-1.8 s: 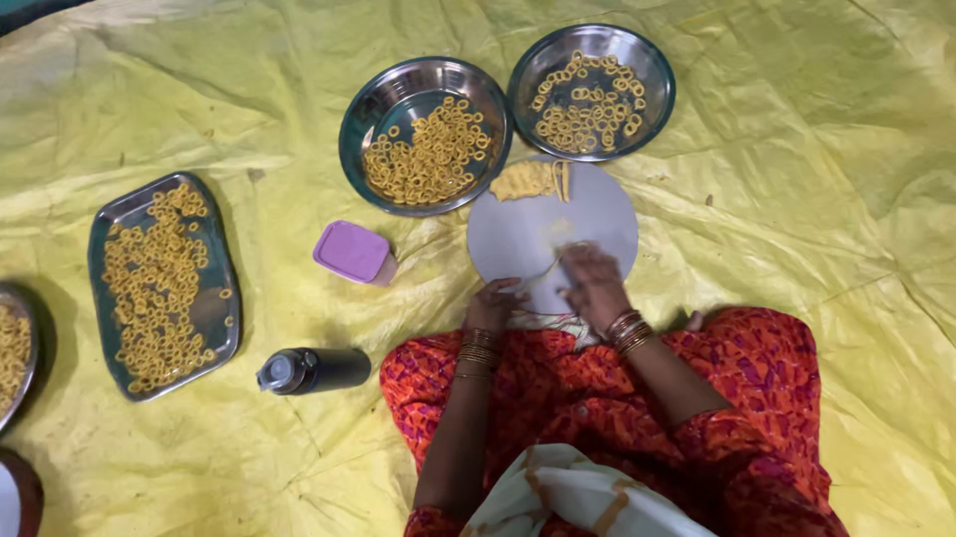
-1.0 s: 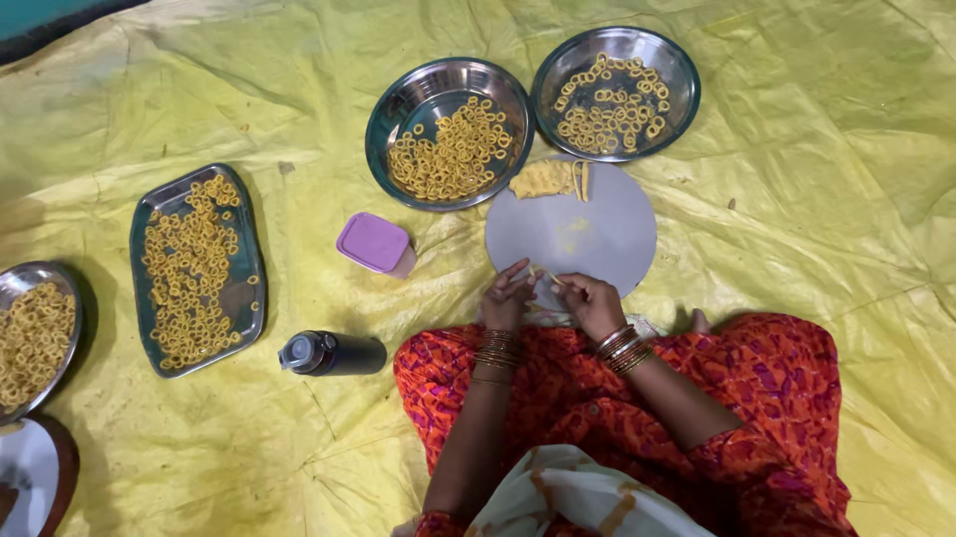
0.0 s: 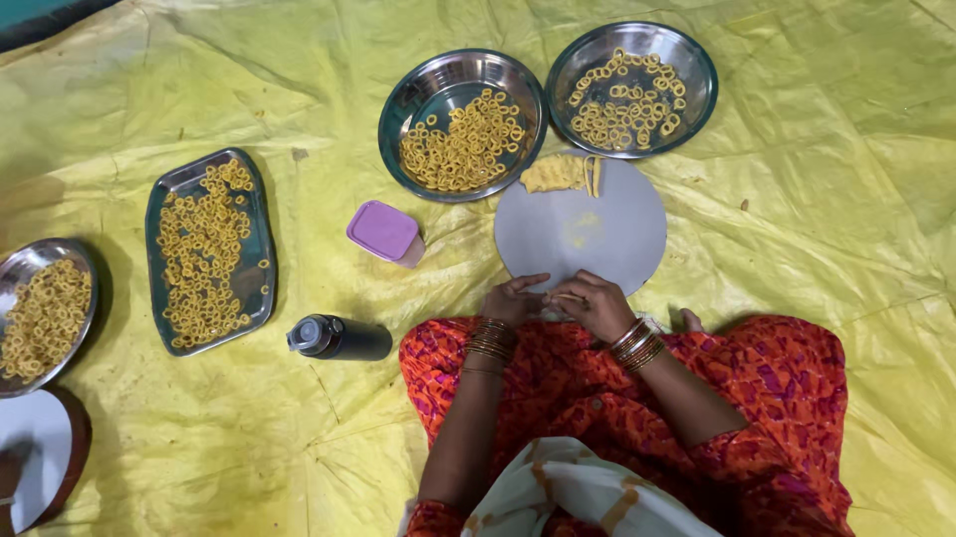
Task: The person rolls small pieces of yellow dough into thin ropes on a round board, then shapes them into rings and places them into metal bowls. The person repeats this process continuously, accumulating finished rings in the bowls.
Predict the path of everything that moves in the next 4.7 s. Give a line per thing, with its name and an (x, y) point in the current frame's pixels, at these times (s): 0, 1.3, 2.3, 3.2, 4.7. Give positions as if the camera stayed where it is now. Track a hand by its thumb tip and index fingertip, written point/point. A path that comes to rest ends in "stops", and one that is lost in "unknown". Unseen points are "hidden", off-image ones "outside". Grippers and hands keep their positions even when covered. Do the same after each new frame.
thin yellow dough rope: (545, 297) (609, 270) (609, 270) (547, 289) (538, 293)
left hand: (545, 299)/(545, 280) (530, 297)/(534, 281) (504, 282)/(539, 283) (546, 296)/(551, 290) (535, 293)/(535, 277)
right hand: (557, 303)/(554, 293) (555, 294)/(542, 290) (613, 179)/(606, 167) (562, 289)/(555, 283) (552, 296)/(545, 287)

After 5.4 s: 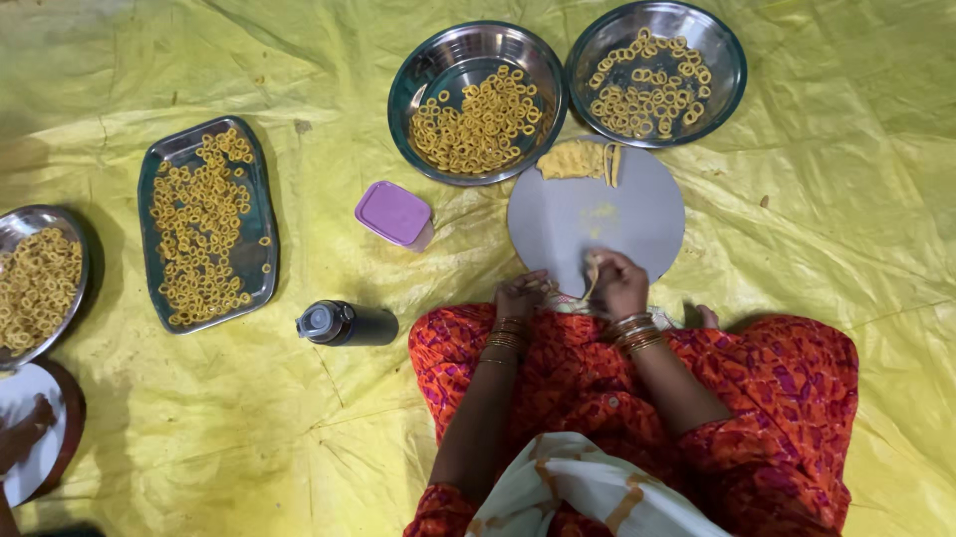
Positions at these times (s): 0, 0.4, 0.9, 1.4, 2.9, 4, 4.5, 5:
thin yellow dough rope: (589, 286) (581, 239) (581, 239) (583, 239) (565, 285) (580, 266) stops
small yellow dough ring: hidden (548, 288) (569, 285) hidden hidden hidden hidden hidden
small yellow dough ring: hidden hidden hidden hidden hidden (554, 285) (559, 290) (574, 281)
left hand: (547, 289)/(545, 273) (548, 292)/(545, 275) (552, 293)/(547, 271) (555, 287)/(554, 277) (549, 285)/(548, 270) (548, 292)/(552, 276) (553, 286)/(557, 273) (527, 275)/(548, 274)
right hand: (598, 260)/(596, 251) (580, 278)/(572, 265) (575, 278)/(568, 275) (587, 248)/(592, 250) (575, 291)/(571, 288) (592, 274)/(584, 265) (575, 291)/(563, 283) (578, 274)/(571, 275)

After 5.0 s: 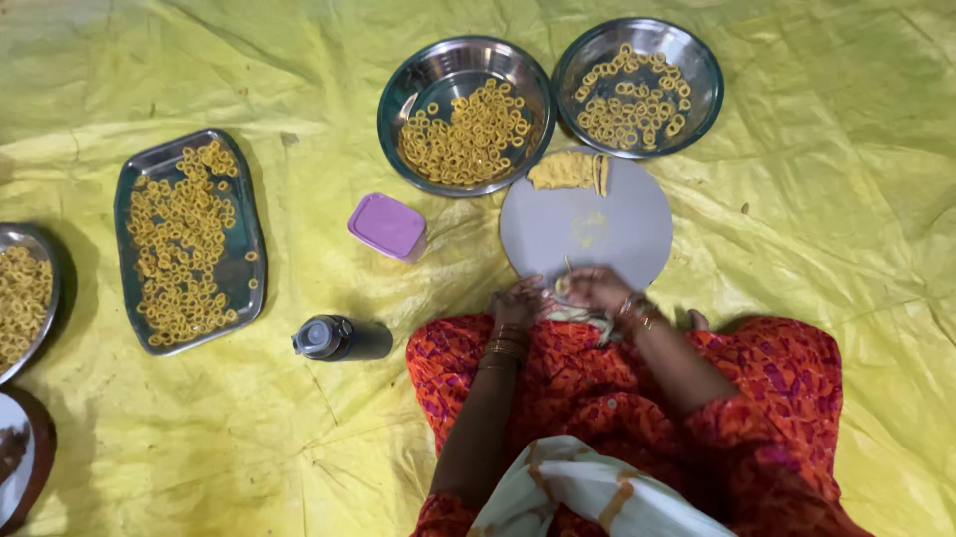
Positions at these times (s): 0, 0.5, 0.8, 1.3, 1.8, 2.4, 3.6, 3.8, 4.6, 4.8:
thin yellow dough rope: (568, 263) (564, 271) (563, 275) (563, 291) (563, 286) (549, 303) (558, 293) (558, 293) hidden hidden
left hand: (516, 280)/(536, 279) (549, 292)/(546, 279) (542, 296)/(542, 276) (553, 293)/(555, 283) (558, 298)/(557, 288) (544, 290)/(543, 273) (547, 296)/(547, 273) (550, 294)/(544, 275) (550, 287)/(549, 278) (550, 288)/(549, 283)
right hand: (567, 278)/(560, 279) (574, 256)/(585, 270) (571, 281)/(575, 277) (572, 287)/(566, 287) (577, 281)/(569, 274) (566, 299)/(559, 290) (570, 287)/(561, 290) (571, 291)/(562, 289) (596, 179)/(602, 170) (595, 187)/(596, 178)

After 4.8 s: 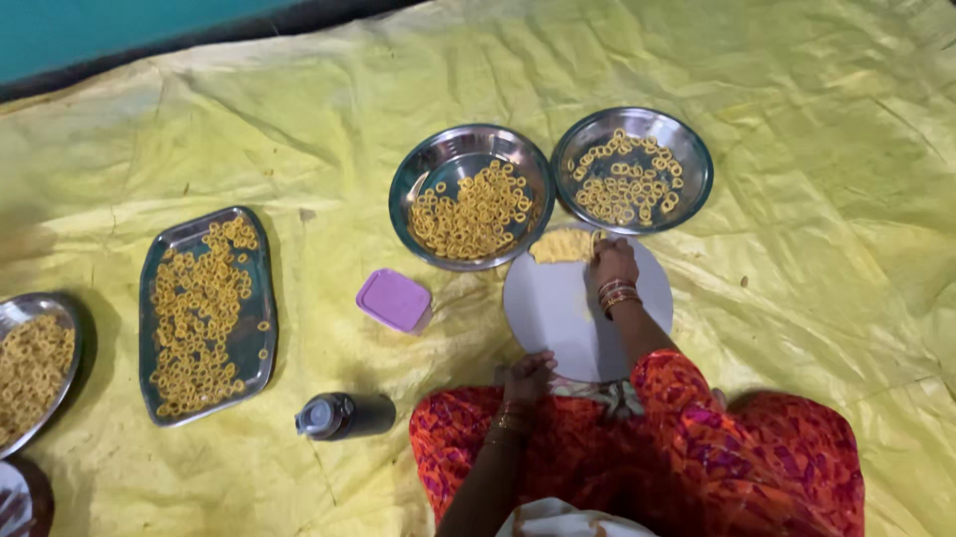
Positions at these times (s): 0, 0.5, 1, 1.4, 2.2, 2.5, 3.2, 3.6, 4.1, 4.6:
yellow dough strip: (596, 245) (587, 304) (591, 296) (588, 303) (593, 310) (595, 315) (599, 300) (586, 297) (578, 319) (591, 319)
left hand: (554, 361)/(552, 354) (549, 356)/(546, 344) (533, 327)/(529, 307) (533, 327)/(529, 309) (536, 327)/(530, 311) stops
right hand: (595, 259)/(596, 250) (614, 324)/(606, 309) (594, 308)/(600, 289) (604, 319)/(601, 300) (582, 338)/(612, 305) (573, 352)/(609, 313) (578, 319)/(615, 286) (565, 330)/(595, 297) (583, 350)/(588, 319) (593, 349)/(608, 316)

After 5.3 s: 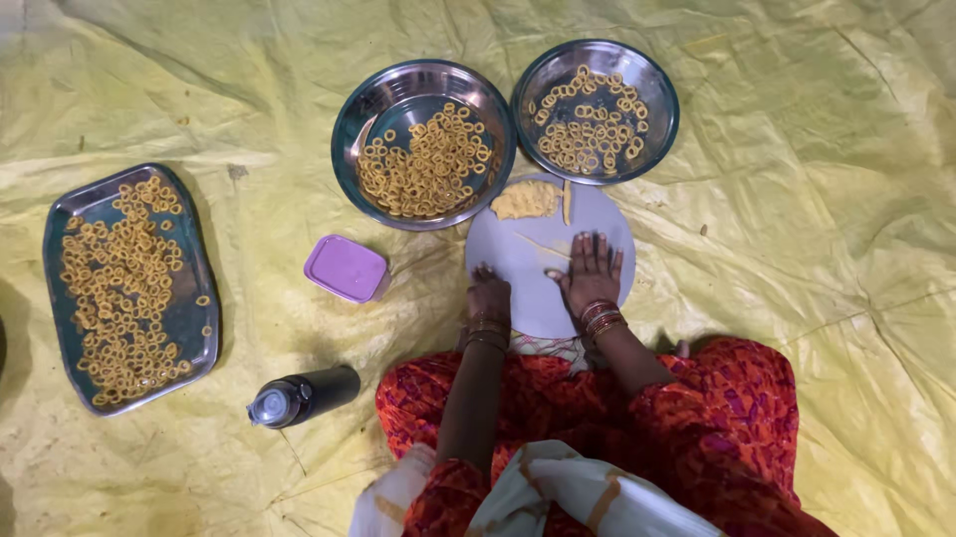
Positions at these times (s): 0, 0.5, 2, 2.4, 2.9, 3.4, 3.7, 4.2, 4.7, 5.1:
yellow dough strip: (560, 254) (560, 245) (564, 254) (555, 267) (555, 263) (546, 274) (541, 262) (535, 254) stops
left hand: (495, 284)/(490, 266) (495, 284)/(490, 266) (495, 281)/(490, 262) (494, 281)/(490, 264) (493, 281)/(488, 265) (495, 282)/(489, 266) (493, 281)/(488, 265) (493, 283)/(487, 265) (492, 284)/(487, 266) (491, 303)/(490, 270)
right hand: (550, 269)/(579, 236) (549, 268)/(578, 235) (558, 282)/(588, 252) (536, 294)/(567, 256) (542, 290)/(573, 256) (530, 315)/(555, 276) (526, 278)/(551, 244) (521, 271)/(546, 236) stops

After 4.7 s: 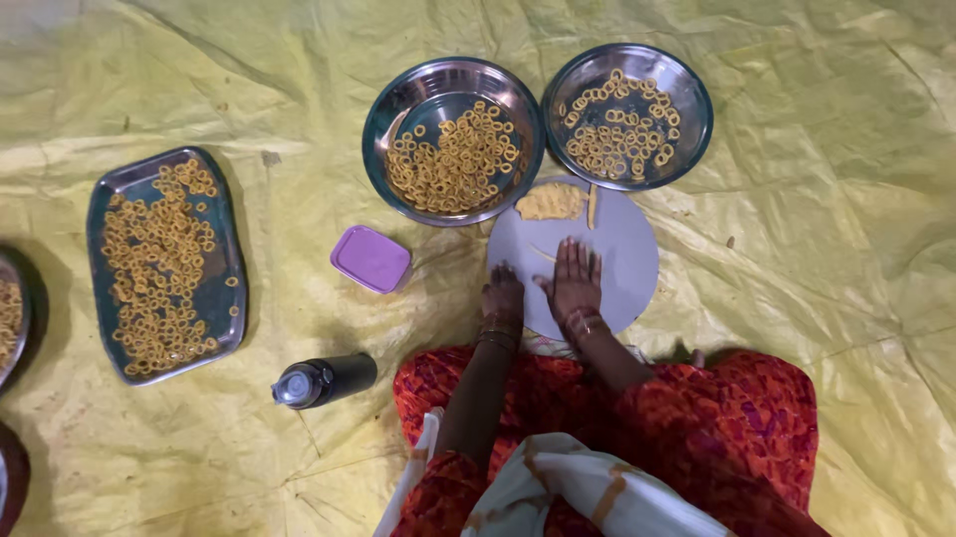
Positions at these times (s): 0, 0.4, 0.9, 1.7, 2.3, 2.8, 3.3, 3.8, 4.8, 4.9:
yellow dough strip: (554, 260) (556, 257) (574, 253) (559, 267) (559, 251) (554, 260) (559, 272) (553, 272) (544, 277) (558, 271)
left hand: (512, 285)/(508, 267) (509, 304)/(511, 272) (501, 299)/(511, 281) (505, 290)/(511, 279) (505, 291)/(509, 278) (506, 286)/(503, 274) (501, 289)/(503, 270) (499, 292)/(504, 272) (506, 288)/(505, 275) (506, 286)/(503, 270)
right hand: (537, 277)/(565, 242) (535, 272)/(564, 240) (532, 260)/(561, 228) (526, 291)/(545, 257) (526, 257)/(537, 225) (524, 279)/(534, 248) (526, 284)/(536, 251) (522, 297)/(525, 263) (513, 304)/(519, 270) (517, 284)/(525, 248)

